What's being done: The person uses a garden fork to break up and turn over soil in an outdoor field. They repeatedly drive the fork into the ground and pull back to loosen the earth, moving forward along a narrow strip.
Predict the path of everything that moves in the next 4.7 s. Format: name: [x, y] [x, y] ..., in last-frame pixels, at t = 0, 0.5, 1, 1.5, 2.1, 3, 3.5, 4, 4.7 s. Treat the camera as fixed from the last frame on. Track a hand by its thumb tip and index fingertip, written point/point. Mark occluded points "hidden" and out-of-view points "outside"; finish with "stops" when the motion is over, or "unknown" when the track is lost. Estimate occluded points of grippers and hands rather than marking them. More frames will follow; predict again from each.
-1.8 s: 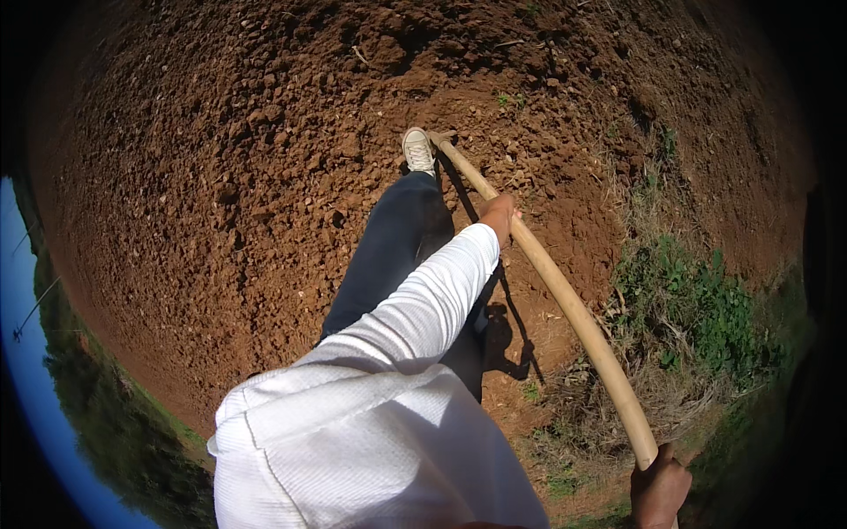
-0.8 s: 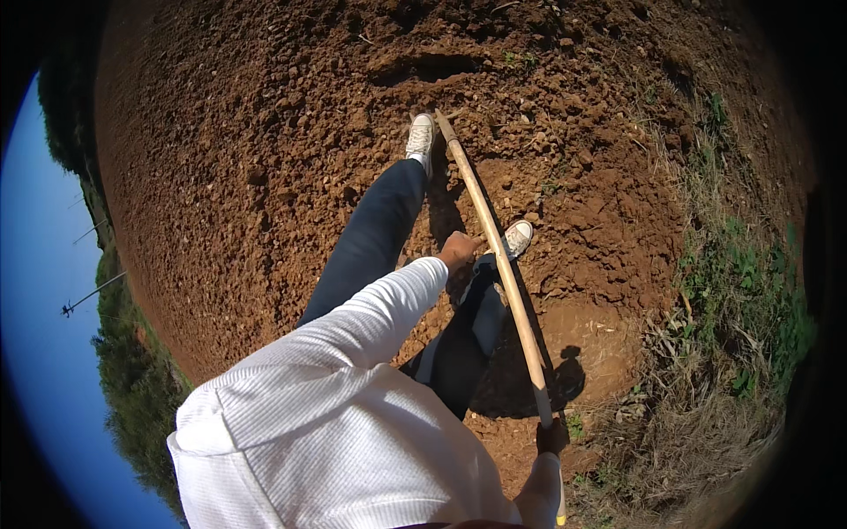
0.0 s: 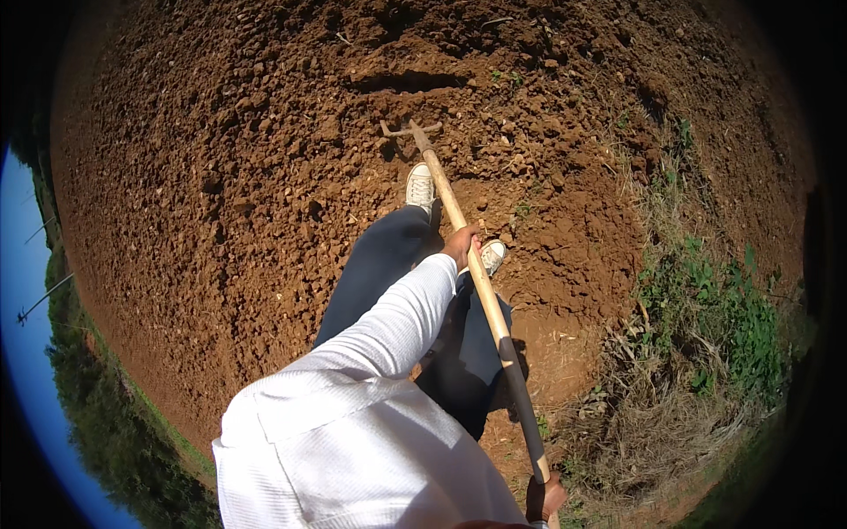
garden fork with long wooden handle: [479, 271] [416, 190] [366, 143] [497, 274] [657, 394] [701, 276] [528, 312] [546, 302] [481, 281]
left hand: [480, 227]/[475, 234] [397, 127]/[390, 132] [357, 81]/[347, 86] [529, 294]/[525, 301] [637, 295]/[642, 309] [620, 185]/[621, 202] [536, 320]/[528, 325] [532, 255]/[532, 258] [496, 305]/[481, 301]
right hand: [543, 478]/[548, 481] [508, 387]/[517, 376] [469, 374]/[484, 368] outside unknown

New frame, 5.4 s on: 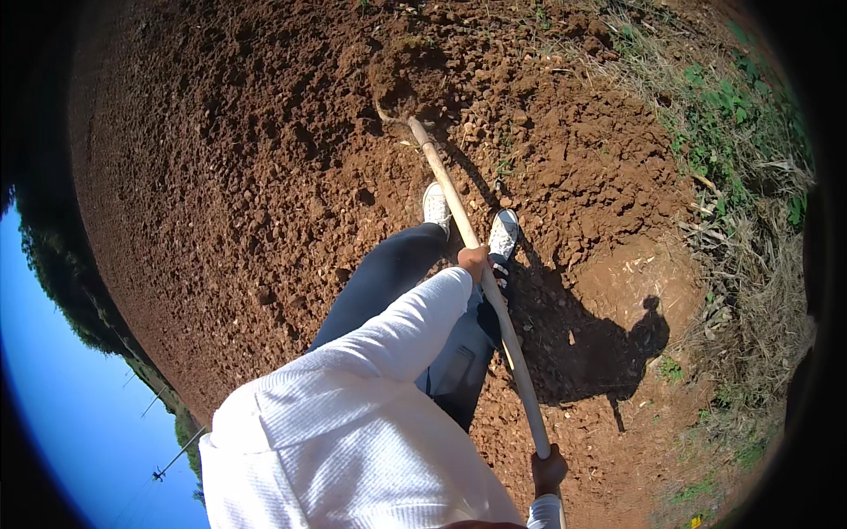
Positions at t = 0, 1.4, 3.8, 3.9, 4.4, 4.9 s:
garden fork with long wooden handle: [474, 246] [327, 188] [514, 520] [534, 525] outside outside
left hand: [489, 249]/[488, 255] [303, 137]/[303, 143] [570, 309]/[581, 317] [577, 309]/[584, 314] [576, 364]/[586, 356] [567, 338]/[583, 334]
right hand: [537, 456]/[546, 453] [482, 337]/[503, 330] unknown

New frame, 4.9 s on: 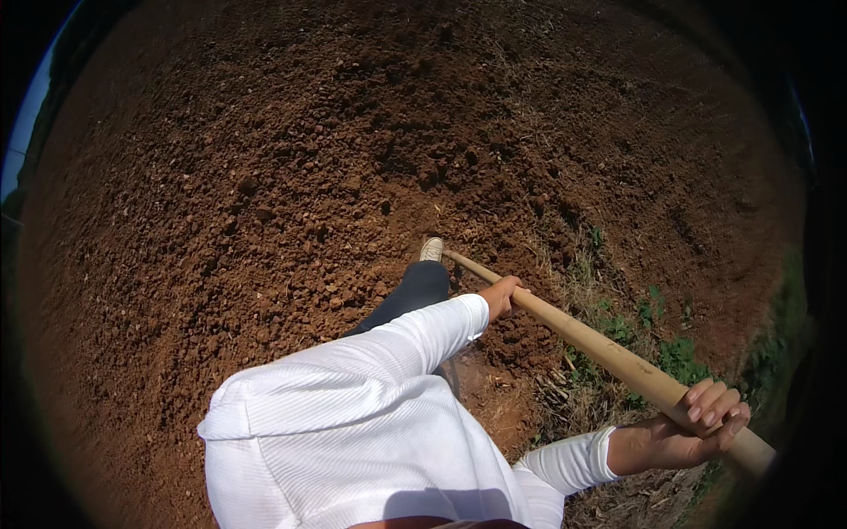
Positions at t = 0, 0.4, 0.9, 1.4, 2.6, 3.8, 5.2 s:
garden fork with long wooden handle: [545, 312] [564, 262] [540, 328] [555, 287] [454, 357] [425, 346] [479, 341]
left hand: [519, 281]/[521, 291] [535, 262]/[538, 270] [516, 312]/[515, 316] [525, 286]/[525, 292] [450, 368]/[446, 369] [434, 342]/[426, 339] [488, 351]/[484, 352]
right hand: [736, 423]/[723, 415] [769, 301]/[761, 297] [659, 448]/[654, 443] [720, 364]/[709, 360] [459, 479]/[472, 478] [403, 486]/[410, 487] outside

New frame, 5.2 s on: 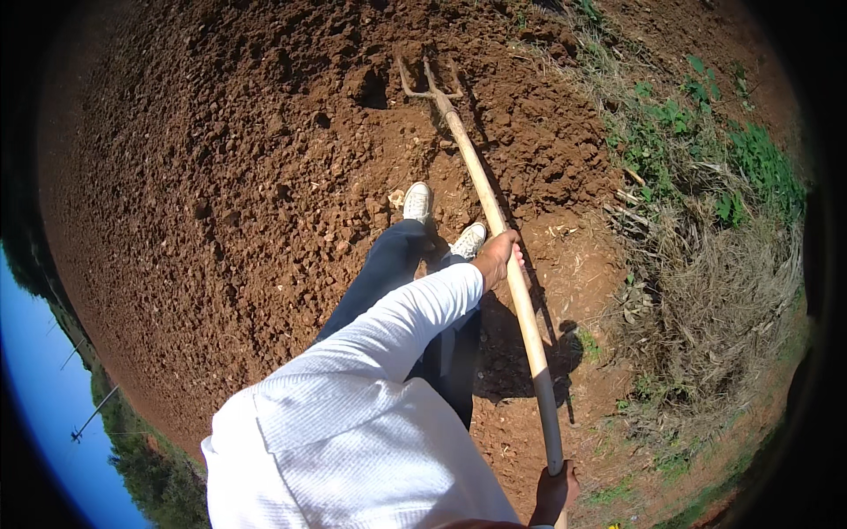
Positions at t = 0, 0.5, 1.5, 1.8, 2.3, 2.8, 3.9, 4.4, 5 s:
garden fork with long wooden handle: [500, 231] [319, 160] [478, 253] [457, 238] [437, 230] [449, 196] [490, 104] [507, 234] [544, 319]
left hand: [519, 239]/[514, 243] [285, 81]/[283, 87] [500, 254]/[498, 261] [463, 212]/[461, 219] [452, 241]/[447, 243] [452, 170]/[440, 164] [509, 58]/[499, 61] [502, 250]/[485, 259] [556, 312]/[553, 317]
right hand: [551, 474]/[558, 476] [460, 329]/[474, 326] [540, 492]/[550, 496] [495, 424]/[507, 428] [457, 426]/[465, 425] [419, 381]/[420, 385] [465, 284]/[476, 279] [471, 357]/[478, 355] outside

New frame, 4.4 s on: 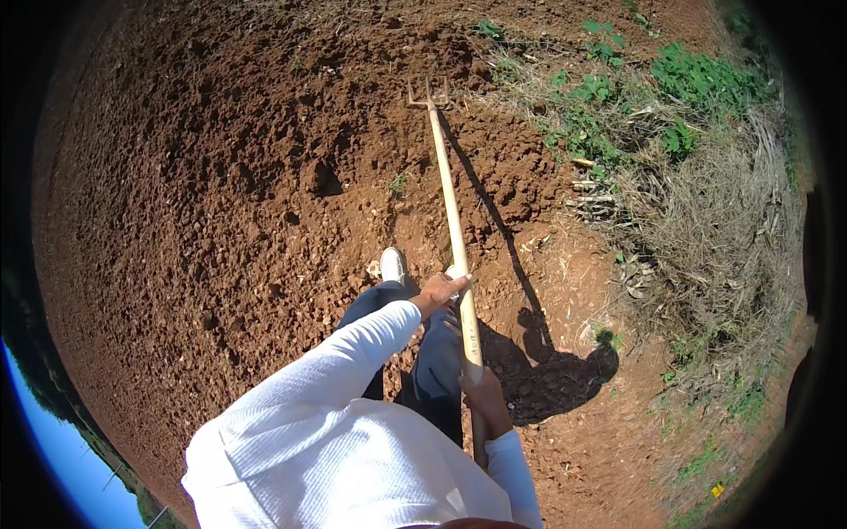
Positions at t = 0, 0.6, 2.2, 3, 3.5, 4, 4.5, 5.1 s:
garden fork with long wooden handle: [461, 262] [512, 321] [319, 370] [318, 206] [234, 261] [307, 295] [255, 277] [300, 274]
left hand: [465, 278]/[455, 292] [533, 313]/[532, 319] [340, 260]/[352, 253] [284, 212]/[296, 211] [302, 211]/[316, 210] [377, 224]/[391, 232] [318, 217]/[330, 219] [361, 230]/[369, 241]
right hand: [462, 379]/[472, 377] outside unknown

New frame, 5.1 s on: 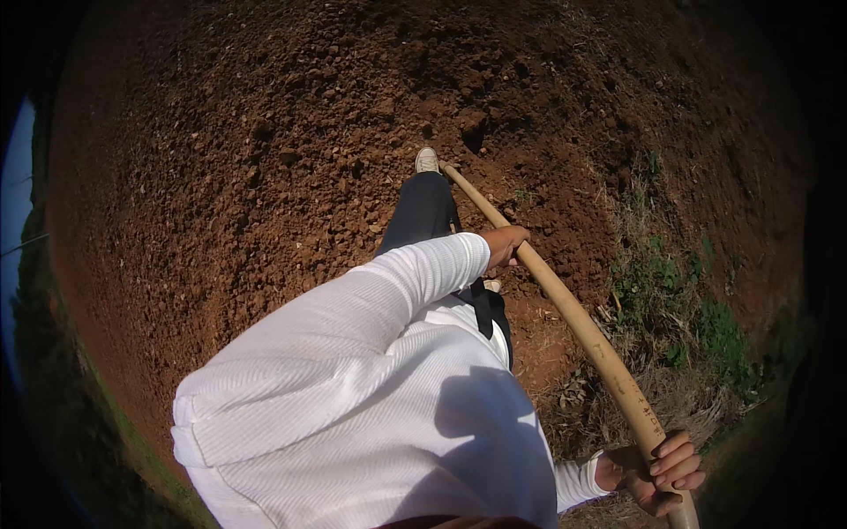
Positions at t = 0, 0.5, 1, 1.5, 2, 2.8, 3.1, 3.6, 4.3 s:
garden fork with long wooden handle: [540, 270] [566, 263] [553, 247] [536, 289] [562, 221] [537, 241] [528, 261] [529, 284] [494, 283]
left hand: [524, 235]/[521, 246] [526, 214]/[524, 220] [533, 208]/[531, 218] [524, 244]/[524, 255] [537, 198]/[540, 208] [534, 232]/[531, 242] [509, 237]/[511, 243] [511, 257]/[511, 262] [500, 290]/[486, 295]
right hand: [682, 492]/[677, 480] [674, 414]/[676, 398] [641, 365]/[664, 360] [597, 407]/[615, 409] [663, 318]/[686, 315] [631, 334]/[653, 321] [597, 393]/[615, 382] [584, 398]/[595, 392] [537, 403]/[542, 401]

